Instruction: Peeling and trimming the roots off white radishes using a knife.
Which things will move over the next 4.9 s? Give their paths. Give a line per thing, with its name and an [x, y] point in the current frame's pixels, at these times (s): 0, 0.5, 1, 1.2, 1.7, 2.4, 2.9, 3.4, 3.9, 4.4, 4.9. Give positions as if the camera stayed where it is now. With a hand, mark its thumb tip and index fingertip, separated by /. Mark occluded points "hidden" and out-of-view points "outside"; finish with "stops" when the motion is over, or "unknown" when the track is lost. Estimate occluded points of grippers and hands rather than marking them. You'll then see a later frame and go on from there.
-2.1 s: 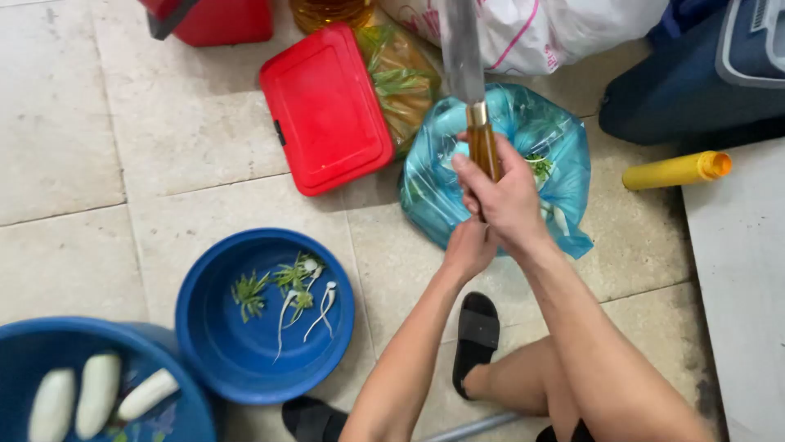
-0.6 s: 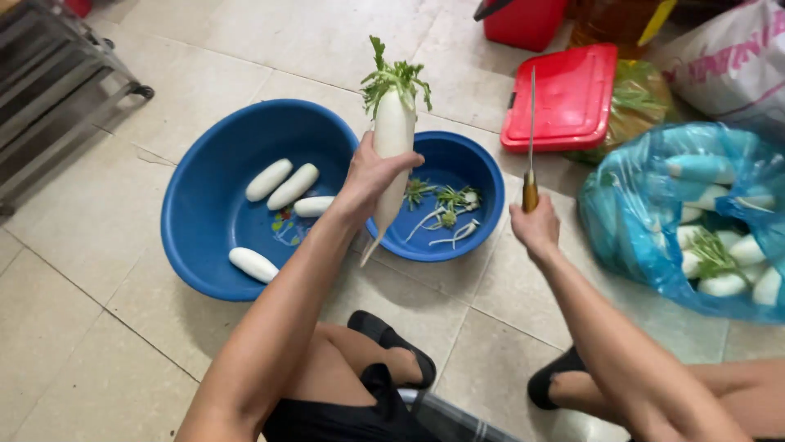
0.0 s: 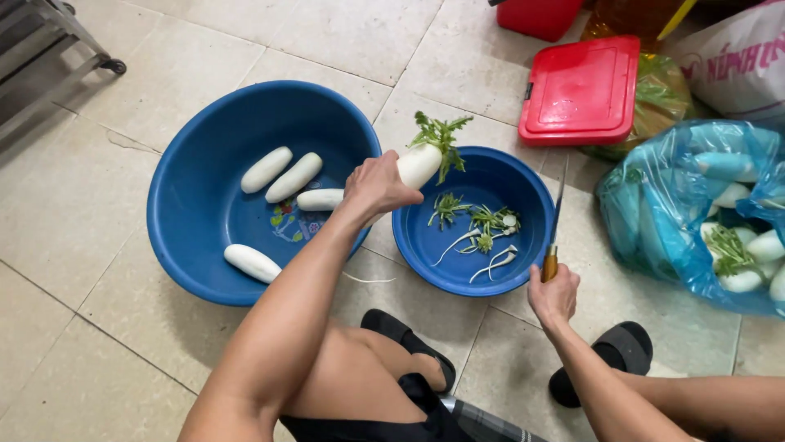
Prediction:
knife with wooden handle: [556, 221] [512, 170] [494, 205] [479, 208] [472, 222] [464, 233] [479, 216] [467, 214] [505, 208] [631, 230] outside
white radish: [405, 176] [467, 184] [447, 188] [439, 190] [429, 198] [439, 209] [406, 184] [398, 182] [329, 150] [325, 227] [344, 218]
blue plastic bag of radishes: [699, 215] [699, 215] [699, 215] [699, 215] [699, 215] [699, 215] [699, 215] [699, 215] [699, 215] [699, 215] outside
left hand: [419, 197]/[395, 162] [452, 202]/[455, 172] [443, 212]/[430, 187] [430, 213]/[422, 189] [420, 221]/[413, 193] [429, 233]/[421, 207] [400, 160]/[387, 168] [383, 155]/[377, 164] [316, 114]/[315, 134] [340, 226]/[331, 227] [365, 169]/[351, 149]
right hand: [532, 268]/[551, 269] [518, 238]/[514, 226] [503, 262]/[513, 245] [490, 270]/[501, 237] [484, 288]/[494, 256] [475, 270]/[479, 255] [481, 281]/[489, 254] [471, 282]/[477, 259] [487, 252]/[505, 252] [590, 262]/[612, 262] [784, 177]/outside

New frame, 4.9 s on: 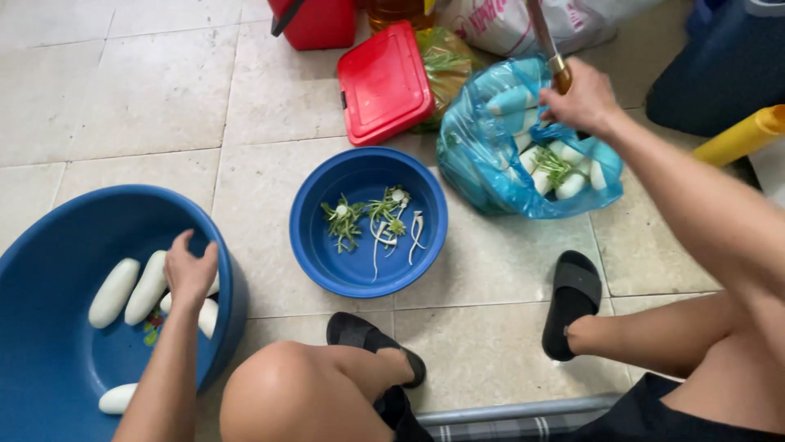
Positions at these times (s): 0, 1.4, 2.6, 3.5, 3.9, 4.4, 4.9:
knife with wooden handle: [547, 43] [692, 63] [379, 179] [369, 194] [370, 201] [372, 184] [372, 198]
white radish: hidden [529, 134] [340, 188] [338, 194] [354, 211] [300, 195] [305, 201]
blue plastic bag of radishes: [527, 141] [567, 111] [491, 153] stops
left hand: [213, 245]/[189, 233] [524, 147]/[503, 119] [355, 219]/[336, 202] [352, 223]/[332, 207] [362, 236]/[344, 221] [285, 199]/[297, 213] [292, 207]/[307, 220]
right hand: [542, 90]/[553, 84] [655, 105]/[672, 105] [413, 212]/[404, 196] [409, 226]/[399, 208] [400, 228]/[395, 220] [406, 224]/[402, 206] [403, 233]/[400, 217]

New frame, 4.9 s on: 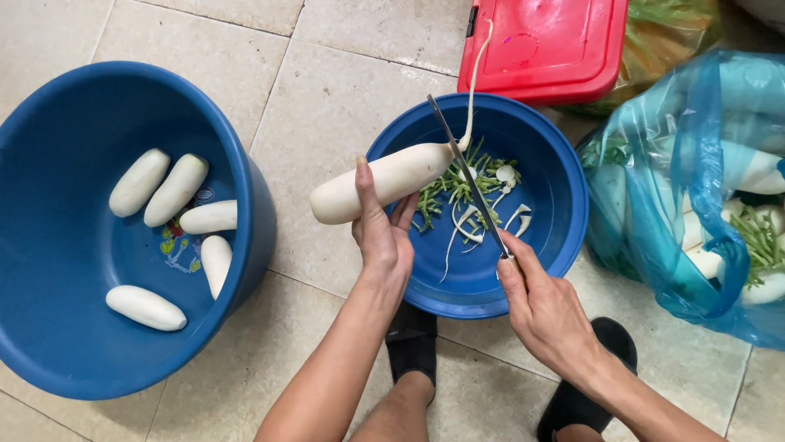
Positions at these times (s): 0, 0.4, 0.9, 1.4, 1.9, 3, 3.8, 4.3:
knife with wooden handle: [476, 190] [475, 203] [540, 191] outside outside outside [484, 177] [485, 186]
white radish: [380, 182] [376, 180] [221, 181] [218, 237] hidden [214, 263] stops
white radish: hidden hidden hidden hidden outside [598, 71] [408, 195] [430, 213]
blue plastic bag of radishes: [693, 194] [693, 194] [693, 194] outside [770, 198] [702, 188] stops
left hand: [361, 171]/[376, 174] [359, 171]/[375, 175] [211, 151]/[214, 154] [224, 252]/[192, 245] [770, 215]/outside [632, 66]/[623, 59] [426, 212]/[415, 190] [437, 234]/[438, 199]
right hand: [501, 265]/[504, 230] [500, 277]/[505, 243] [549, 243]/[545, 226] outside outside outside [515, 243]/[513, 206] [508, 238]/[509, 212]

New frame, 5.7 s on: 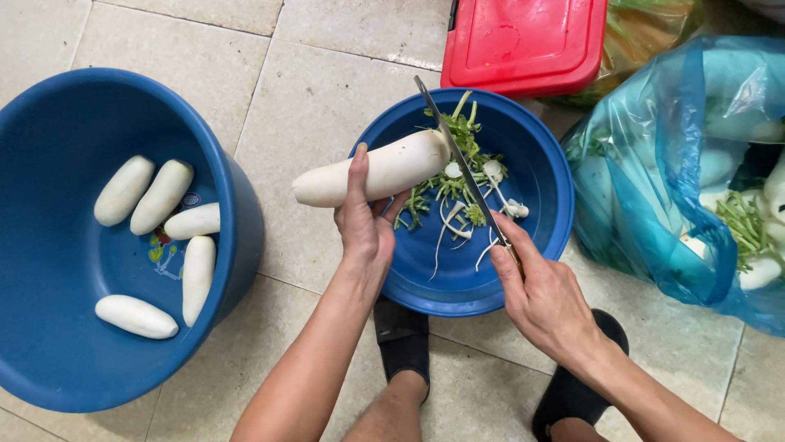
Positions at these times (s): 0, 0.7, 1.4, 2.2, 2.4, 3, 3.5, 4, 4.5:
knife with wooden handle: [467, 176] [469, 190] [468, 210] [529, 180] [610, 142] outside outside outside [611, 149]
white radish: [372, 171] [365, 168] [369, 188] [139, 192] [179, 234] hidden hidden [201, 193] [201, 193]
white radish: hidden hidden hidden hidden hidden hidden [645, 180] outside [452, 158]
blue plastic bag of radishes: [684, 178] [684, 178] [684, 178] [684, 178] [684, 178] [773, 175] outside outside [746, 152]
left hand: [362, 160]/[365, 156] [353, 159]/[361, 159] [355, 178]/[360, 174] [104, 176]/[135, 183] [166, 219]/[188, 219] outside [662, 224]/[669, 223] outside [477, 179]/[454, 144]
right hand: [495, 251]/[497, 212] [497, 263]/[498, 221] [492, 265]/[490, 235] [536, 229]/[534, 204] [615, 192]/[607, 169] outside outside outside [605, 214]/[623, 174]

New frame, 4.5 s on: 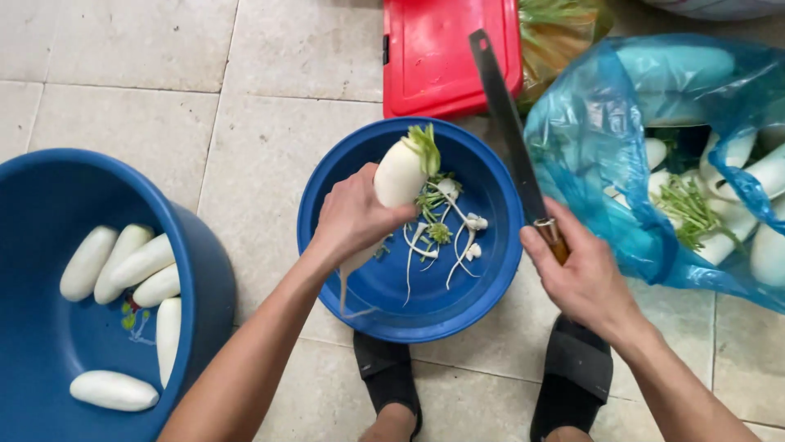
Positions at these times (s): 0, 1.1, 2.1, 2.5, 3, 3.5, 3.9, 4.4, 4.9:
knife with wooden handle: [522, 172] [429, 194] [434, 222] [435, 209] [423, 210] [423, 226] [502, 203] [675, 139] outside
white radish: [386, 196] [384, 203] [376, 202] [359, 210] [341, 203] [361, 232] [123, 246] [146, 304] [151, 299]
left hand: [412, 213]/[387, 183] [390, 233]/[369, 202] [388, 233]/[362, 203] [395, 213]/[357, 194] [319, 193]/[319, 193] [341, 220]/[341, 217] [88, 222]/[85, 235] [131, 251]/[101, 255] [660, 187]/[660, 168]
right hand: [526, 232]/[539, 193] [460, 259]/[459, 225] [469, 279]/[462, 237] [462, 262]/[459, 242] [453, 278]/[453, 240] [448, 275]/[449, 250] [505, 238]/[504, 234] [667, 189]/[643, 185] outside/[770, 184]

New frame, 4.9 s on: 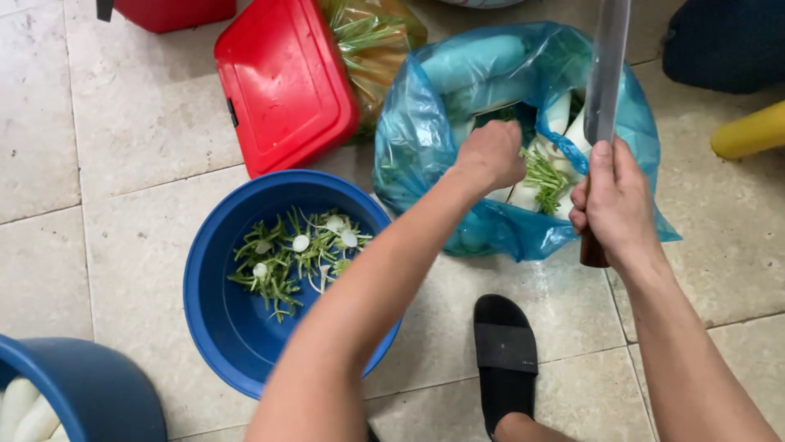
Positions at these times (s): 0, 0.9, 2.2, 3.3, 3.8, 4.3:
knife with wooden handle: [602, 104] [590, 99] [309, 258] [314, 241] [307, 237] [307, 244]
white radish: [493, 187] [419, 164] [248, 259] [220, 262] [230, 259] [262, 271]
left hand: [516, 161]/[511, 143] [413, 158]/[434, 175] [263, 284]/[239, 256] [224, 248]/[230, 253] [192, 264]/[226, 253] [220, 269]/[250, 255]
right hand: [600, 143]/[582, 140] [588, 139]/[568, 147] [352, 303]/[342, 263] [351, 295]/[353, 264] [349, 295]/[347, 260] [337, 282]/[339, 257]

